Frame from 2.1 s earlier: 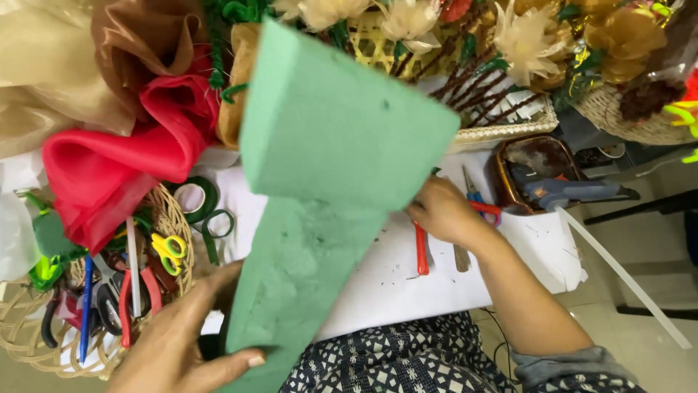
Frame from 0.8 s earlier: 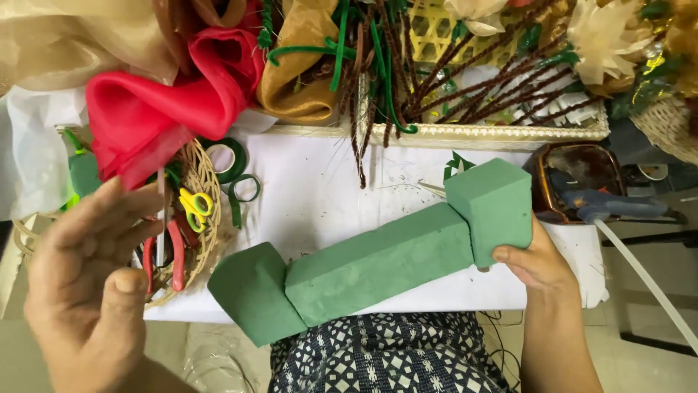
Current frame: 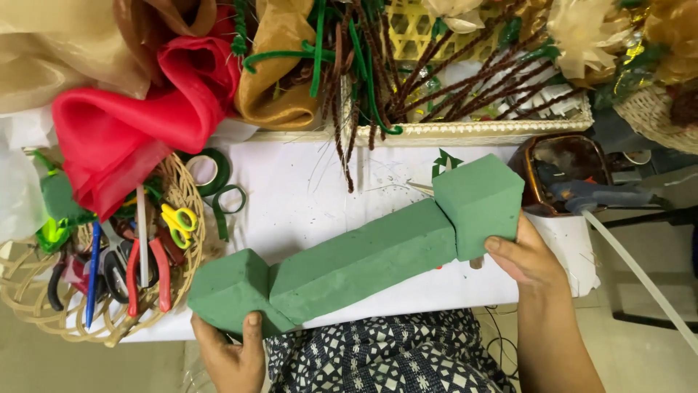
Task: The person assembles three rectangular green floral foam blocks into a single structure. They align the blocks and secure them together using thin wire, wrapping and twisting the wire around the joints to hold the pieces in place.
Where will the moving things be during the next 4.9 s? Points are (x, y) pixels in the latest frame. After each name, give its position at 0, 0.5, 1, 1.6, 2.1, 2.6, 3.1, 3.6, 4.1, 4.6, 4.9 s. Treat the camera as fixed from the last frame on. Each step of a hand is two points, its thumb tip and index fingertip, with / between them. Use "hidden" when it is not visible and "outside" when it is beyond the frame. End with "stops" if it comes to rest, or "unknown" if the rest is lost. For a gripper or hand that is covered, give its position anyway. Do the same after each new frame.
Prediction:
long green foam block: (362, 263) (356, 261) (357, 280) (346, 270) (343, 273) (338, 278) (337, 289) (343, 290) (378, 286) (371, 280) (361, 282)
short green foam block: (234, 298) (231, 296) (245, 324) (234, 316) (226, 327) (220, 326) (218, 330) (216, 328) (253, 279) (266, 233) (256, 235)
short green foam block: (480, 205) (467, 200) (457, 208) (430, 202) (426, 212) (422, 217) (425, 231) (436, 240) (488, 270) (476, 299) (457, 302)
short thin wire piece: hidden hidden hidden hidden hidden hidden hidden (398, 186) (437, 157) (395, 198) (341, 220)
left hand: (250, 318)/(208, 289) (244, 314)/(195, 290) (254, 328)/(196, 304) (310, 340)/(254, 283) (354, 307)/(337, 253) (341, 309)/(339, 265) (324, 315)/(341, 277) (331, 306)/(355, 278) (368, 301)/(402, 274) (365, 329)/(381, 262) (305, 266)/(239, 239)
right hand: (486, 243)/(479, 197) (478, 236)/(479, 187) (480, 232)/(480, 191) (449, 219)/(450, 192) (452, 223)/(449, 210) (410, 173)/(405, 172) (384, 198)/(388, 188) (402, 186)/(406, 186) (441, 157)/(436, 138) (398, 187)/(392, 186) (345, 209)/(342, 212)

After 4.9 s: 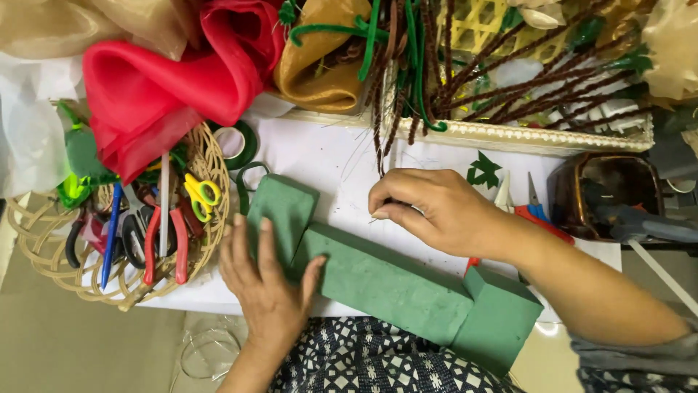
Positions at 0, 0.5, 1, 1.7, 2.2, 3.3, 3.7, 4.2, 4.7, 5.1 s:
long green foam block: (382, 284) (382, 284) (382, 284) (384, 306) (377, 294) stops
short green foam block: (279, 222) (277, 223) (278, 225) (269, 239) (273, 240) (268, 238) (260, 238) (259, 237) (270, 227) (267, 215)
short green foam block: (496, 321) (496, 321) (496, 321) (498, 353) (491, 335) stops
short thin wire piece: (374, 219) (324, 220) (325, 222) (325, 225) (317, 227) (315, 218) (307, 220) (313, 216) (339, 217) (308, 235)
left hand: (325, 259)/(263, 224) (293, 248)/(255, 225) (295, 253)/(234, 222) (282, 281)/(228, 253) (281, 286)/(268, 294) (270, 287)/(277, 283) (269, 290)/(277, 278) (267, 287)/(273, 283) (274, 278)/(267, 277) (288, 280)/(274, 240)
right hand: (381, 208)/(376, 211) (334, 217)/(326, 216) (327, 217)/(323, 215) (336, 219)/(331, 219) (328, 219)/(324, 219) (321, 214)/(316, 211) (312, 211)/(304, 212) (315, 211)/(315, 209) (328, 210)/(322, 207) (321, 234)/(310, 236)

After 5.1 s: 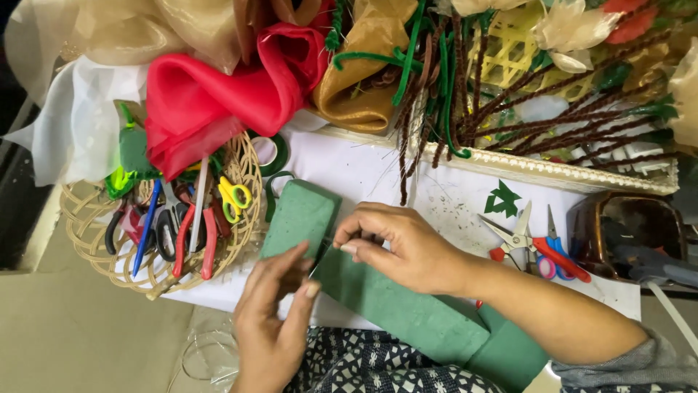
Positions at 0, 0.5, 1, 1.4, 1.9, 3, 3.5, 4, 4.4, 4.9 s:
short green foam block: (299, 226) (299, 226) (299, 226) (299, 226) (295, 230) (286, 239) (286, 227) (284, 225) (280, 226) (289, 223)
short thin wire piece: (336, 245) (340, 240) (341, 238) (356, 227) (340, 237) (338, 226) (332, 222) (331, 229) (325, 238) (326, 244)
left hand: (314, 285)/(303, 245) (321, 247)/(325, 242) (315, 237)/(319, 231) (293, 279)/(283, 269) (289, 263)/(300, 261) (282, 273)/(301, 247) (282, 267)/(303, 245) stops
right hand: (348, 244)/(338, 245) (348, 240)/(345, 239) (356, 237)/(348, 236) (359, 223)/(352, 223) (351, 237)/(347, 233) (342, 222)/(338, 225) (337, 214)/(334, 220) (334, 220)/(333, 230) (329, 227)/(328, 231) (329, 234)/(332, 237)

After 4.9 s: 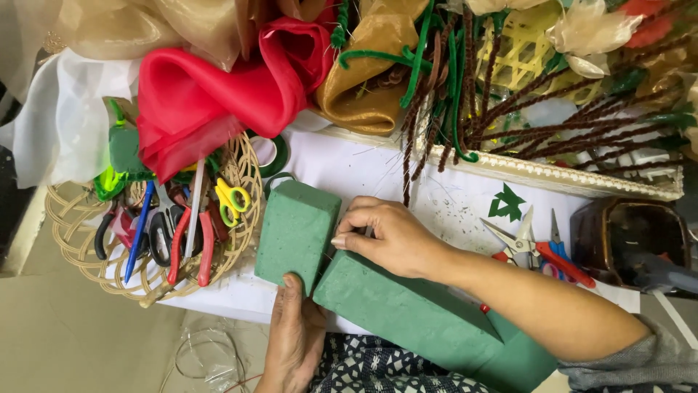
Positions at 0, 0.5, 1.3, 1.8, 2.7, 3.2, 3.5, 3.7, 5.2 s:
long green foam block: (406, 313) (406, 313) (406, 313) (406, 313) (406, 313) (406, 313) (406, 313) (409, 331) (411, 320)
short green foam block: (297, 237) (296, 238) (303, 251) (301, 263) (300, 263) (306, 265) (306, 265) (305, 264) (306, 257)
short thin wire piece: (330, 251) (329, 256) (330, 279) (329, 290) (326, 296) (335, 286) hidden hidden hidden
left hand: (287, 276)/(303, 246) (289, 279)/(303, 247) (295, 292)/(301, 272) (296, 299)/(296, 272) (291, 300)/(290, 275) (301, 300)/(280, 271) (303, 303)/(268, 267) (302, 302)/(270, 264) (294, 309)/(297, 312)
right hand: (334, 241)/(336, 244) (333, 247)/(336, 248) (335, 270)/(344, 266) (336, 281)/(346, 276) (332, 285)/(338, 280) (342, 278)/(347, 276) (349, 288)/(355, 279) (376, 323)/(354, 252) (381, 319)/(360, 258)

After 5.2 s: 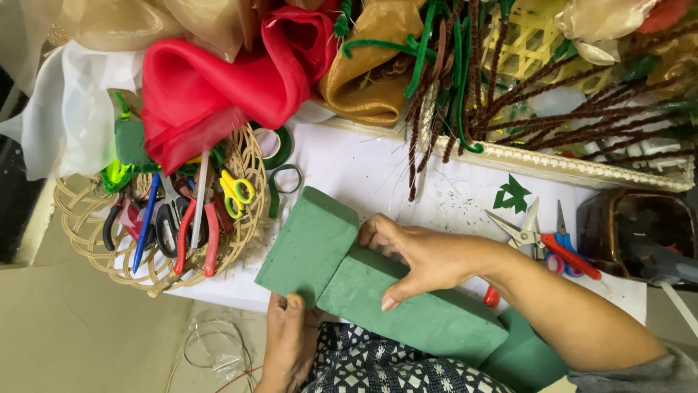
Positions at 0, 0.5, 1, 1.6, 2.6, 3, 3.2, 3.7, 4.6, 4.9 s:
long green foam block: (410, 308) (406, 313) (359, 282) (318, 253) (320, 254) (298, 253) (304, 254) (297, 255) stops
short green foam block: (308, 247) (292, 251) (223, 227) (182, 212) (181, 218) (166, 205) (171, 204) (158, 207) (157, 200) (161, 199)
short green foam block: (523, 353) (528, 365) (498, 326) (457, 268) (472, 268) (457, 283) (452, 284) (438, 286) (443, 307) (443, 307)
left hand: (296, 299)/(299, 302) (294, 328)/(294, 262) (292, 299)/(303, 301) (246, 268)/(266, 271) (294, 263)/(283, 278) (291, 287)/(281, 289) (334, 301)/(337, 303) (351, 297)/(358, 300) (345, 308)/(339, 326) (348, 310)/(347, 323)
right hand: (382, 308)/(362, 249) (371, 318)/(351, 252) (367, 284)/(339, 217) (469, 323)/(478, 215) (437, 317)/(473, 223) (410, 334)/(461, 246) (401, 329)/(457, 249) (406, 342)/(458, 253) (443, 180)/(447, 182) (475, 210)/(462, 210)

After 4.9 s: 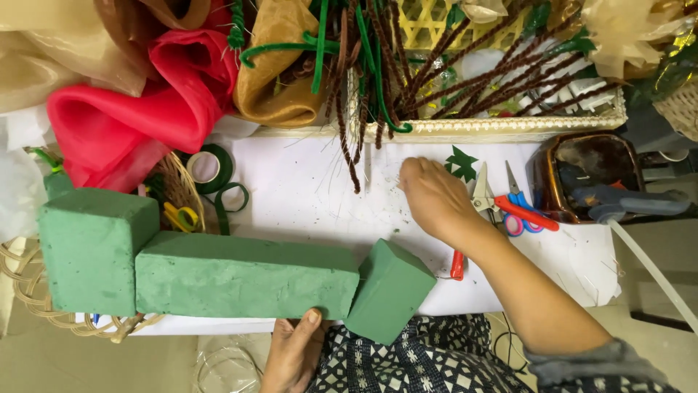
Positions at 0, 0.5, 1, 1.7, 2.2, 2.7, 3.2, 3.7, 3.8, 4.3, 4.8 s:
short thin wire piece: (400, 187) (365, 237) (358, 254) (358, 252) (358, 258) (362, 257) (363, 267) (363, 271) (363, 272) (363, 277) hidden
left hand: (317, 316)/(319, 330) (319, 312)/(306, 343) (318, 313)/(313, 336) (317, 314)/(311, 338) (318, 313)/(308, 342) (319, 313)/(311, 343) (317, 311)/(319, 329) (320, 314)/(323, 327) (322, 311)/(318, 333) (323, 315)/(324, 334) (320, 319)/(318, 338)
right hand: (424, 190)/(412, 193) (371, 229)/(369, 232) (361, 247)/(362, 246) (359, 247)/(361, 242) (362, 252)/(363, 252) (370, 253)/(369, 257) (378, 253)/(374, 260) (375, 255)/(368, 260) (374, 256)/(366, 259) (375, 251)/(372, 251) (398, 305)/(369, 244)

